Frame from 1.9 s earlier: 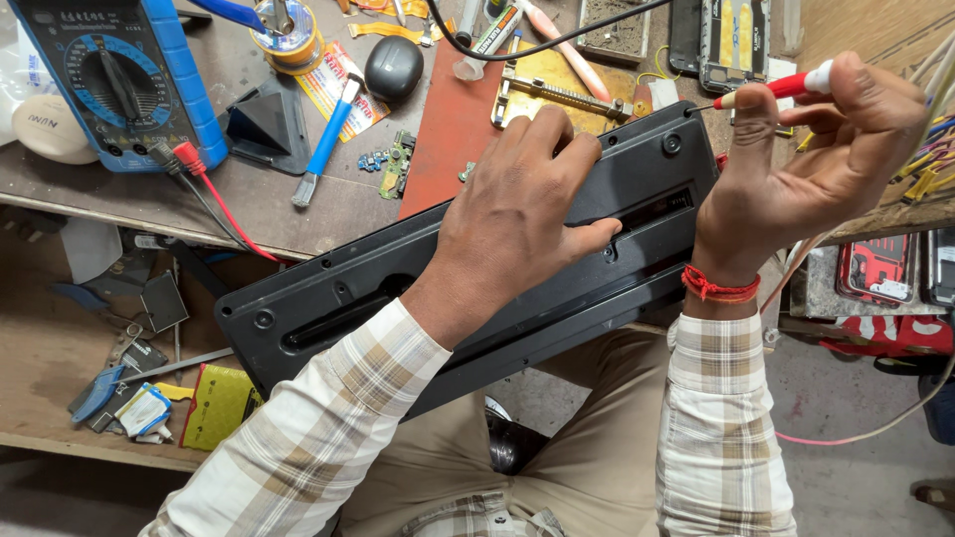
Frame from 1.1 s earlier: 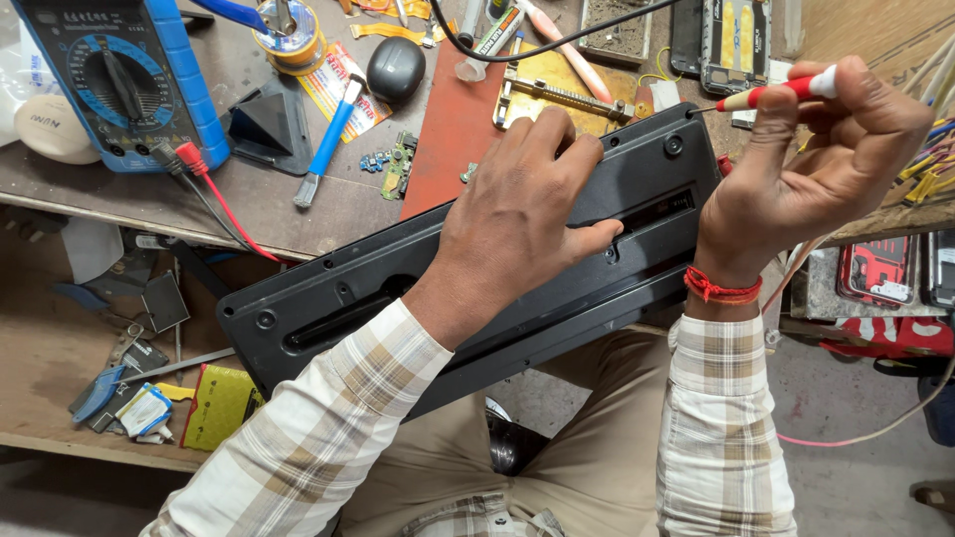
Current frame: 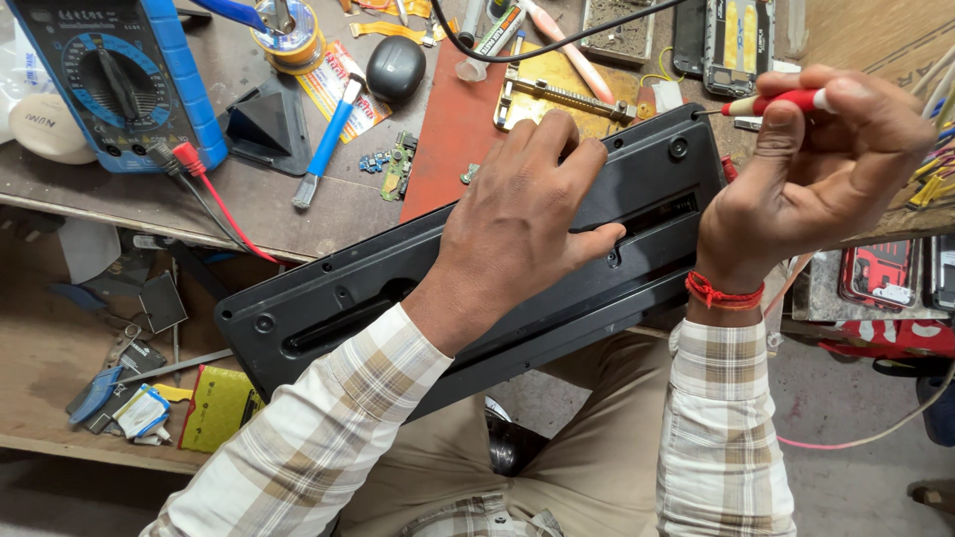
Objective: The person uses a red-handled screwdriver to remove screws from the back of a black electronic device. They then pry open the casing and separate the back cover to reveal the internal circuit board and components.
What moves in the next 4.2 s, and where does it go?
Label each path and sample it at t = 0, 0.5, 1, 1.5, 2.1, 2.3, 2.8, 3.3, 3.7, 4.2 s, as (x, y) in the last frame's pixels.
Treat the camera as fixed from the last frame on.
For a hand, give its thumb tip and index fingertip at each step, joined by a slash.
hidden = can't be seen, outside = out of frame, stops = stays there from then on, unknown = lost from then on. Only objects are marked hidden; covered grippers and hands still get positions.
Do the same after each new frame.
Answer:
red-handled screwdriver with white cap: (768, 104) (795, 113) (777, 106) (827, 133) (839, 170) (832, 172) (822, 165) (789, 152) (771, 106) (759, 89)
left hand: (614, 235)/(586, 164) (614, 239)/(590, 164) (613, 235)/(587, 164) (616, 244)/(585, 154) (606, 264)/(585, 177) (605, 266)/(580, 180) (605, 267)/(580, 182) (604, 260)/(581, 173) (603, 242)/(577, 164) (616, 223)/(589, 140)
right hand: (787, 89)/(836, 93) (832, 106)/(880, 109) (806, 84)/(853, 91) (846, 120)/(917, 138) (876, 161)/outside (869, 156)/(931, 205) (844, 154)/(924, 194) (797, 142)/(871, 181) (766, 90)/(846, 96) (752, 66)/(823, 64)

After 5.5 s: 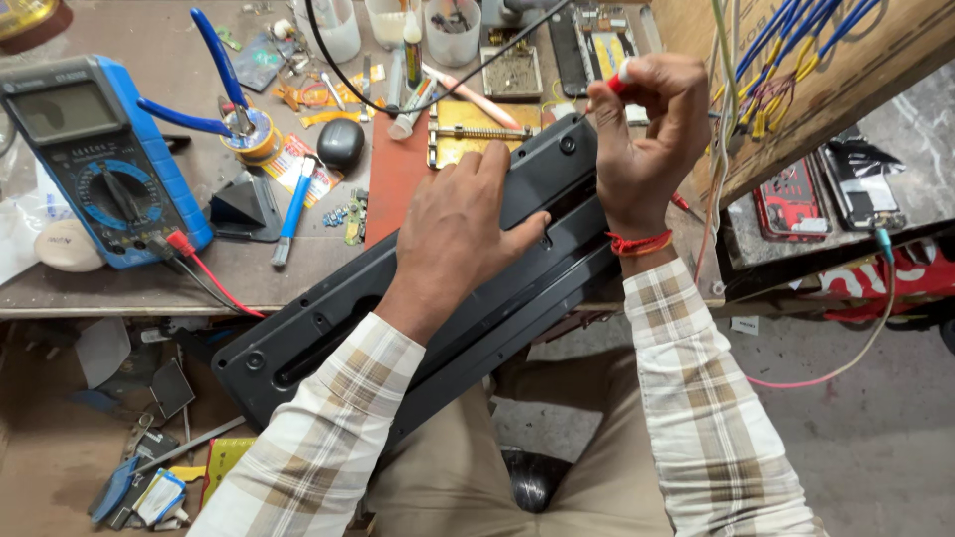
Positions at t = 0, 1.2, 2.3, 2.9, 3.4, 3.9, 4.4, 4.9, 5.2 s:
black keyboard: (425, 280) (433, 280) (435, 279) (436, 281) (445, 282) stops
red-handled screwdriver with white cap: (609, 90) (620, 80) (622, 82) (625, 87) (645, 87) (665, 100) (667, 101) (762, 197) (713, 191)
left hand: (542, 222)/(498, 170) (543, 222)/(498, 163) (549, 221)/(502, 152) (552, 225)/(509, 158) (556, 228)/(512, 165) (556, 236)/(517, 178) (554, 237)/(517, 175) (559, 247)/(502, 174) (548, 252)/(495, 178)
right hand: (592, 78)/(631, 64) (601, 70)/(652, 62) (630, 75)/(660, 63) (611, 83)/(668, 69) (642, 73)/(690, 71) (668, 83)/(723, 76) (676, 88)/(728, 84) (787, 173)/(859, 187) (726, 179)/(797, 200)

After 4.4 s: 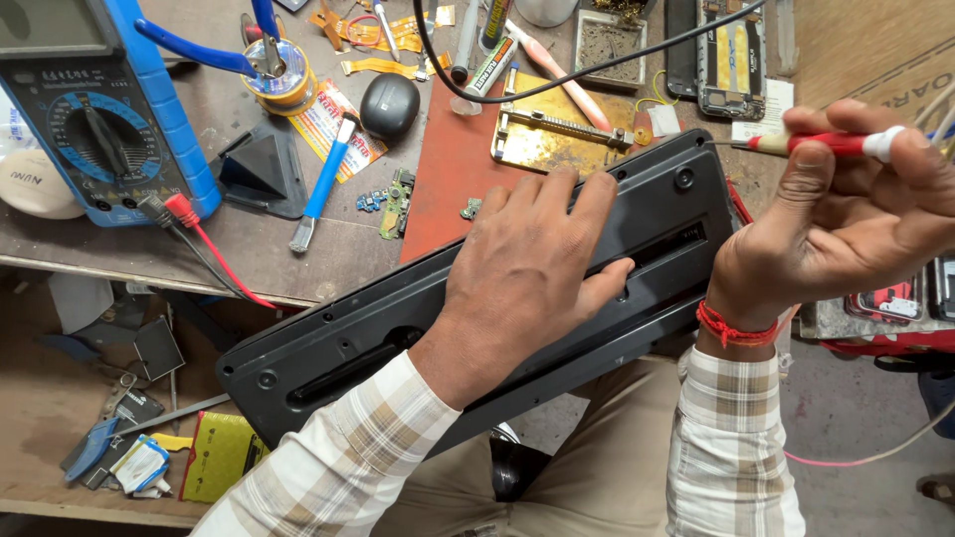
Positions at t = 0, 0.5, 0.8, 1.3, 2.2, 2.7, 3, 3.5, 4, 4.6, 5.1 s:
red-handled screwdriver with white cap: (809, 145) (885, 288) (825, 263) (803, 239) (785, 204) (767, 207) (770, 194) (780, 201) (786, 195) (789, 211) (790, 208)
left hand: (621, 271)/(597, 193) (624, 284)/(580, 189) (609, 285)/(571, 191) (593, 286)/(557, 193) (607, 282)/(564, 192) (611, 280)/(566, 185) (613, 279)/(571, 183) (621, 278)/(577, 181) stops
right hand: (826, 131)/(902, 148) (930, 270)/outside (847, 253)/(926, 301) (801, 233)/(887, 258) (785, 188)/(850, 206) (735, 206)/(820, 199) (762, 186)/(817, 189) (791, 187)/(845, 201) (797, 185)/(852, 200) (781, 206)/(851, 217) (788, 203)/(850, 224)

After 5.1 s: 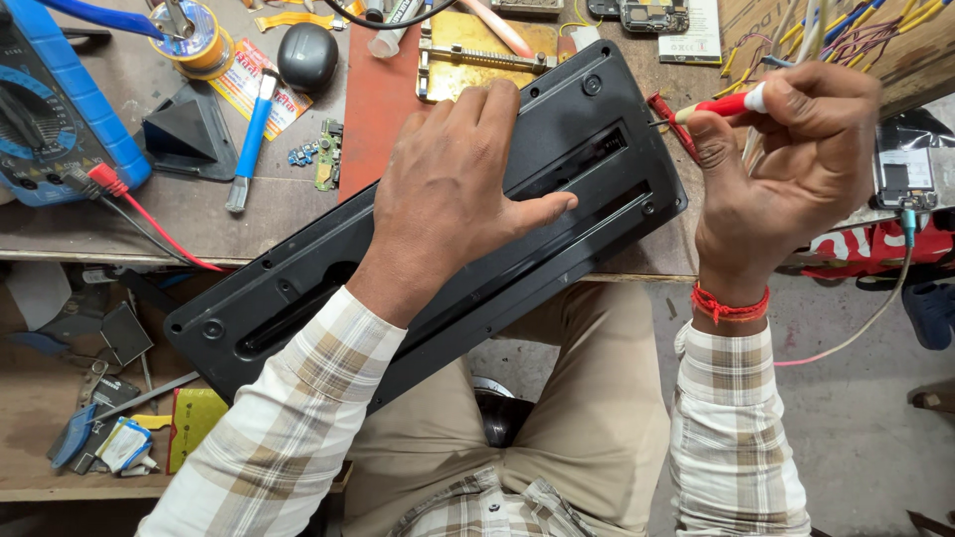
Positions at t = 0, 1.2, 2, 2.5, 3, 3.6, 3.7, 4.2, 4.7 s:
right hand: (709, 105)/(767, 115) (724, 99)/(771, 113) (700, 116)/(770, 122) (695, 118)/(774, 115) (693, 116)/(779, 112) (706, 114)/(774, 106) (712, 119)/(775, 116) (718, 116)/(770, 116) (724, 116)/(772, 119)

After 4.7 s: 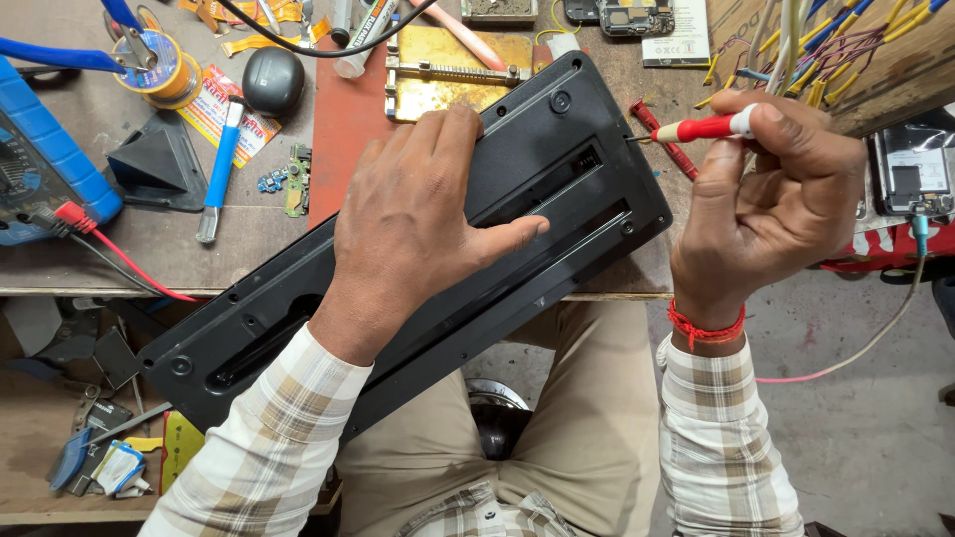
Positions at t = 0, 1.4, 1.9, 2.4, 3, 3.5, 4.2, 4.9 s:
red-handled screwdriver with white cap: (692, 130) (690, 132) (697, 127) (767, 182) (753, 237) (729, 238) (737, 228) (732, 228)
right hand: (708, 126)/(759, 129) (687, 125)/(756, 126) (707, 123)/(769, 121) (769, 175)/(852, 204) (770, 224)/(843, 260) (722, 236)/(807, 252) (733, 216)/(821, 229) (725, 224)/(803, 236)

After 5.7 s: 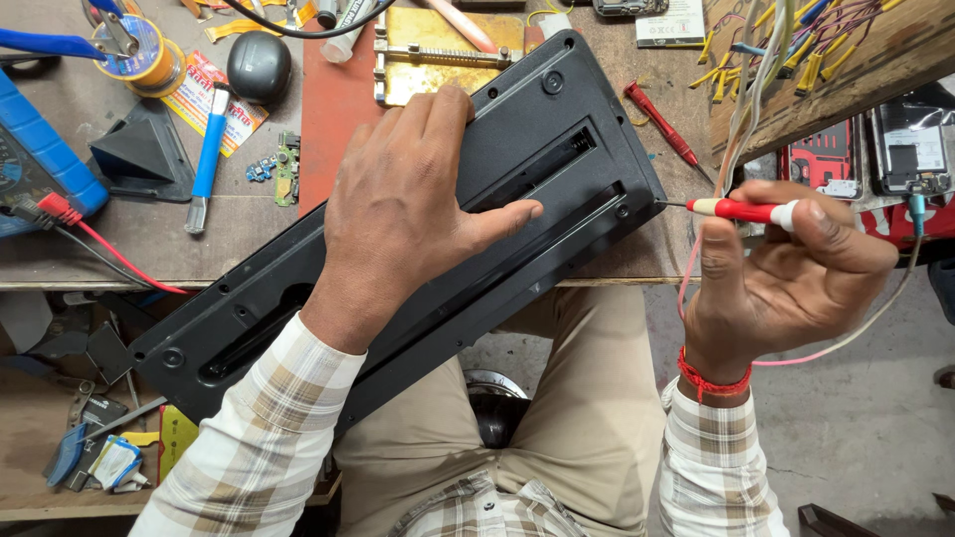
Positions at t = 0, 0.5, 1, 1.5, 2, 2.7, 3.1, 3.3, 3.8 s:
right hand: (725, 217)/(803, 219) (736, 220)/(797, 218) (721, 214)/(805, 219) (745, 205)/(807, 222) (730, 213)/(810, 222) (724, 219)/(813, 230) (759, 220)/(812, 225) (714, 228)/(806, 228) (714, 222)/(799, 223)

